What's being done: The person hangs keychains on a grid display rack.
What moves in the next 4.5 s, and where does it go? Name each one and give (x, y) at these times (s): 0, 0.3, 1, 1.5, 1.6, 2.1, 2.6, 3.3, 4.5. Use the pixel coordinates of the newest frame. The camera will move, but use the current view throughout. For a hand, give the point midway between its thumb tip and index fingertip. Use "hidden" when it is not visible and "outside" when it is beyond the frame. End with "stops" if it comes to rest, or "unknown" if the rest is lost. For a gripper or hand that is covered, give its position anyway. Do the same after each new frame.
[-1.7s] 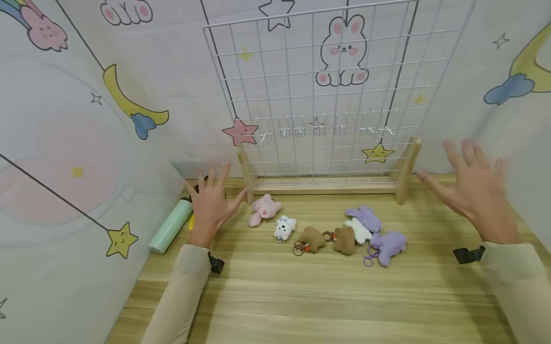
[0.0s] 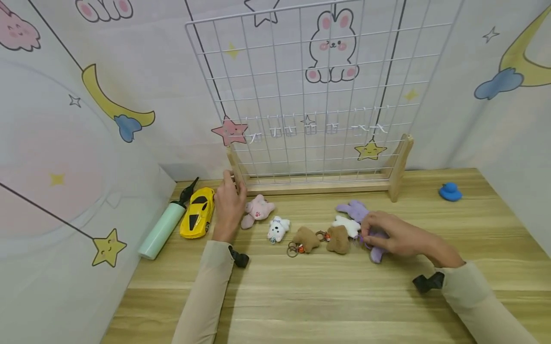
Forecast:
purple plush keychain: (377, 247) (379, 230) (368, 186) (375, 173) (375, 171) (375, 152) (375, 150) stops
right hand: (358, 238) (362, 219) (367, 176) (377, 162) (380, 158) (385, 143) (383, 140) (368, 167) (349, 204)

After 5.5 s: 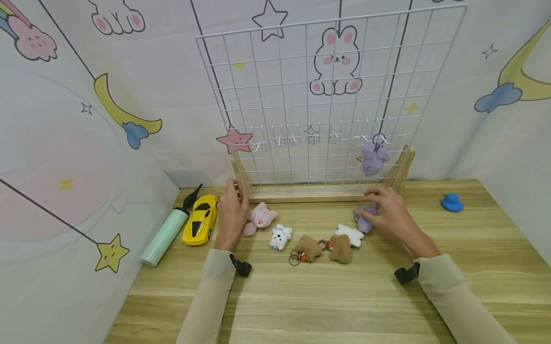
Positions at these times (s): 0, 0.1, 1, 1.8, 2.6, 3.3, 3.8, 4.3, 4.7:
purple plush keychain: (366, 219) (368, 222) (367, 223) (363, 196) (361, 184) (352, 167) (348, 163) stops
right hand: (353, 207) (353, 208) (357, 210) (365, 185) (367, 163) (363, 148) (357, 147) (357, 162) (338, 200)

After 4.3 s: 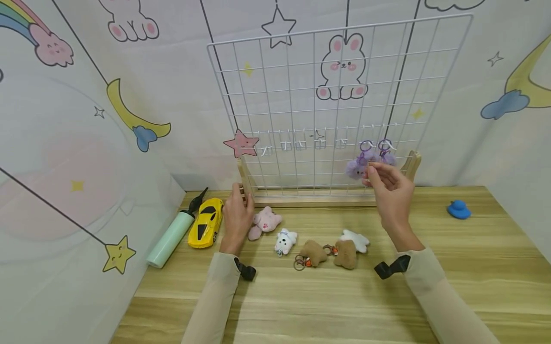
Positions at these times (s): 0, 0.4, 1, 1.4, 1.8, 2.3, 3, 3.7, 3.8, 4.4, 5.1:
white plush bear keychain: (356, 240) (356, 240) (358, 241) (364, 235) (362, 233) (360, 234) (359, 234) (346, 217) (345, 211) (350, 193) (336, 167)
right hand: (363, 167) (344, 204) (341, 234) (349, 236) (347, 236) (342, 233) (345, 234) (347, 205) (347, 199) (343, 171) (337, 148)

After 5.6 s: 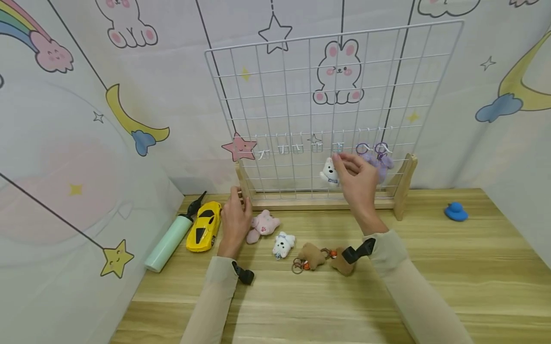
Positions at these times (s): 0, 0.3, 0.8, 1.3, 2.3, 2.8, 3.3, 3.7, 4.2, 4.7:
brown plush capybara keychain: (342, 262) (342, 262) (342, 262) (342, 262) (342, 262) (344, 260) (346, 260) (339, 244) (334, 230) (325, 203)
left hand: (243, 192) (243, 192) (243, 192) (243, 192) (306, 237) (323, 250) (331, 246) (334, 228) (326, 212) (315, 185)
right hand: (329, 156) (321, 173) (340, 194) (398, 180) stops

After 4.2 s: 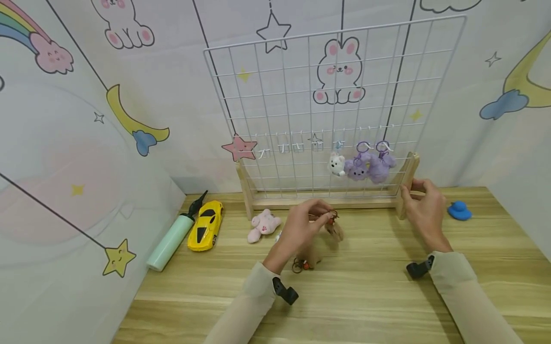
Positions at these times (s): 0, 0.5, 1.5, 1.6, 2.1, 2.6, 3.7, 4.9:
brown plush capybara keychain: (335, 229) (325, 203) (322, 174) (322, 174) (322, 173) (324, 173) (319, 169) (319, 169)
left hand: (326, 212) (315, 185) (309, 148) (310, 148) (309, 147) (310, 147) (311, 203) (311, 247)

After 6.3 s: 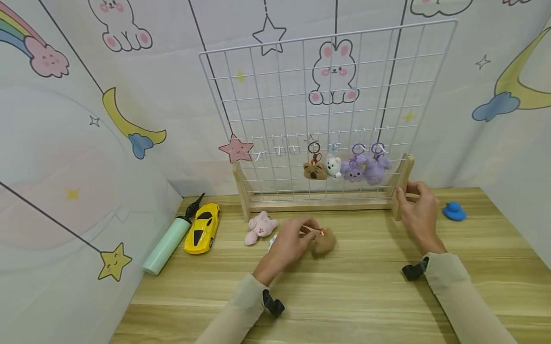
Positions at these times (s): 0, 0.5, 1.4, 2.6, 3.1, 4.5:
brown plush capybara keychain: (324, 242) (297, 220) (299, 218) (302, 177) (301, 177) (296, 171)
left hand: (314, 230) (303, 216) (290, 201) (287, 153) (286, 153) (283, 205)

